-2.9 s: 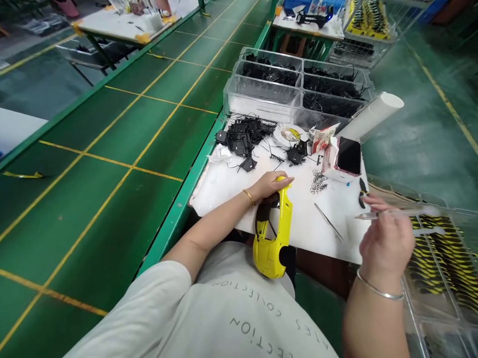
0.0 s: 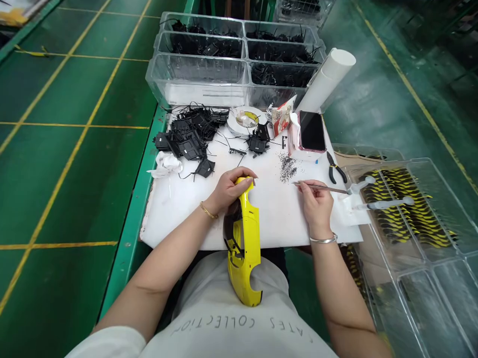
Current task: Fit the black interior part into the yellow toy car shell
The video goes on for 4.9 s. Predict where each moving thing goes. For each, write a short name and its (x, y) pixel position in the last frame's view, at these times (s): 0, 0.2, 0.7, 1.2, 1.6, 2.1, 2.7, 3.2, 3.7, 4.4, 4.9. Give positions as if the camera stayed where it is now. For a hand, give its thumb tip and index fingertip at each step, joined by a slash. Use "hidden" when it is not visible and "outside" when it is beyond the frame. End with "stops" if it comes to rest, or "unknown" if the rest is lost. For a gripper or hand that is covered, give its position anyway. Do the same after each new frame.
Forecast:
yellow toy car shell: (243, 241) (244, 239) (244, 240) (239, 247) stops
metal tweezers: (323, 187) (318, 185) (316, 184) (280, 174) (265, 171) (271, 192) (262, 197) stops
left hand: (253, 179)/(255, 179) (253, 179)/(256, 180) (255, 179)/(256, 180) (243, 169)/(251, 183) (245, 173)/(247, 182) (244, 171)/(247, 181) stops
right hand: (301, 182)/(302, 181) (299, 183)/(301, 181) (298, 183)/(300, 182) (265, 176)/(274, 171) (258, 172)/(265, 169) (259, 186)/(266, 181) (255, 188)/(257, 184) stops

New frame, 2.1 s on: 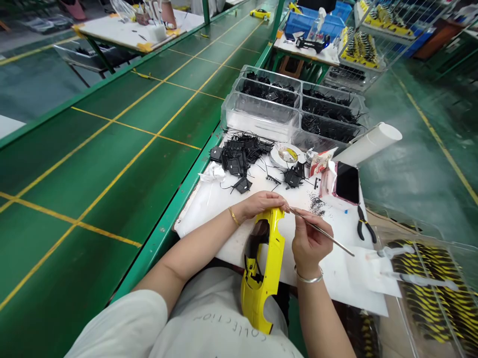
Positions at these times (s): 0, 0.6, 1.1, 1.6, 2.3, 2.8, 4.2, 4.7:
metal tweezers: (321, 231) (311, 232) (313, 229) (313, 229) (311, 230) (310, 230) (313, 219) (312, 222)

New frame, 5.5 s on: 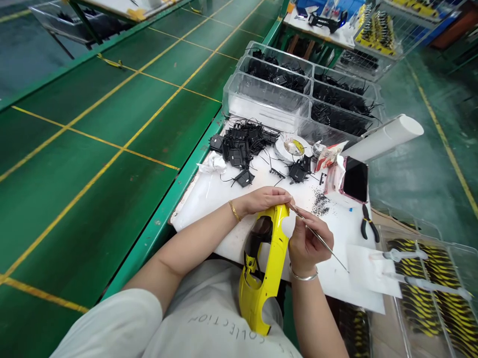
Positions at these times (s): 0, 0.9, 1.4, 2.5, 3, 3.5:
metal tweezers: (320, 239) (326, 232) (330, 234) (322, 282) (320, 286) (336, 276)
left hand: (297, 199)/(291, 208) (297, 198)/(289, 208) (298, 201)/(289, 209) (283, 249)/(296, 224) (286, 250)/(296, 223) (279, 248)/(288, 224)
right hand: (294, 219)/(305, 220) (299, 216)/(310, 216) (306, 217)/(316, 220) (293, 262)/(304, 270) (291, 264)/(301, 272) (313, 263)/(319, 263)

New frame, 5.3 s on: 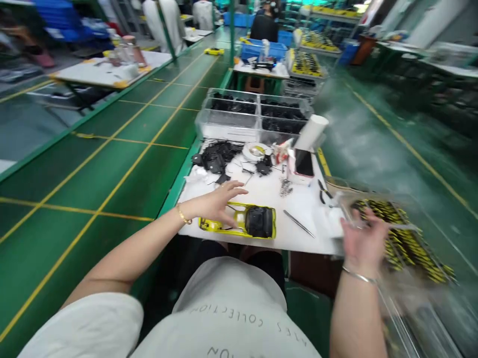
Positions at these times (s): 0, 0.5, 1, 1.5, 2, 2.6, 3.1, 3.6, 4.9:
clear glue syringe: (377, 225) (259, 207) (249, 209) (248, 210) (251, 218) (250, 217) (303, 217) (354, 216) (354, 216)
black interior part with thin struts: (223, 179) (223, 179) (223, 179) (223, 179) (223, 179) (223, 179) (223, 179) (224, 183) (244, 216)
left hand: (237, 228)/(247, 195) (225, 237)/(220, 198) (224, 239)/(219, 201) (223, 239)/(219, 202) (223, 238)/(219, 202) (223, 237)/(218, 201) (214, 197)/(215, 186) (218, 183)/(217, 184) (242, 226)/(242, 227)
right hand: (390, 219)/(363, 220) (268, 194)/(258, 213) (254, 200)/(247, 209) (251, 204)/(246, 211) (253, 209)/(245, 218) (252, 208)/(244, 216) unknown

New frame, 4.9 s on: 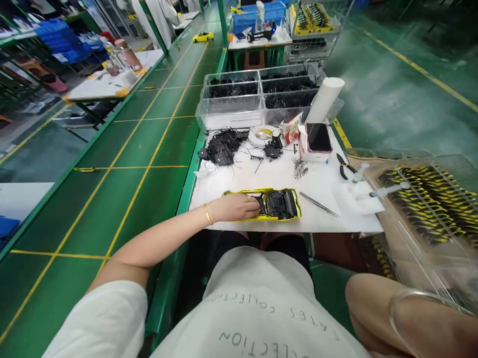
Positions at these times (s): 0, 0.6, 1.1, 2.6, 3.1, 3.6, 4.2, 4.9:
small yellow and black car part: hidden hidden hidden hidden (471, 238) (378, 233) (239, 225) (232, 208)
left hand: (258, 215)/(258, 216) (257, 212)/(253, 219) (257, 210)/(253, 215) (250, 233)/(266, 216) (255, 235)/(266, 214) (297, 273)/(303, 226) (245, 232)/(254, 224) (216, 211)/(221, 213)

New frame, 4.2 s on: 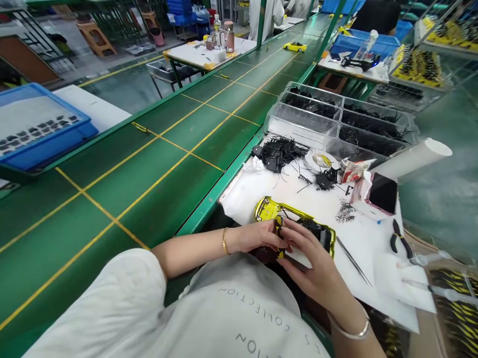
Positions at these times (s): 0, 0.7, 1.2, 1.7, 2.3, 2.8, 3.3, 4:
yellow toy car shell: (296, 227) (295, 226) (296, 229) (295, 229) (289, 232) (289, 233) (286, 234) (283, 233)
small yellow and black car part: (280, 237) (273, 216) (266, 212) (265, 212) (270, 246) (269, 250) (269, 251) (274, 250)
left hand: (286, 248)/(293, 243) (259, 211)/(258, 213) (264, 201)/(260, 212) (264, 203)/(260, 213) (270, 233)/(262, 233) (270, 239)/(266, 238) (271, 239)/(267, 240) (272, 228)/(284, 232)
right hand: (283, 256)/(281, 229) (273, 220)/(275, 200) (269, 218)/(265, 202) (265, 219)/(266, 203) (283, 258)/(282, 265) (280, 254)/(277, 253) (280, 254)/(275, 255) (288, 257)/(276, 250)

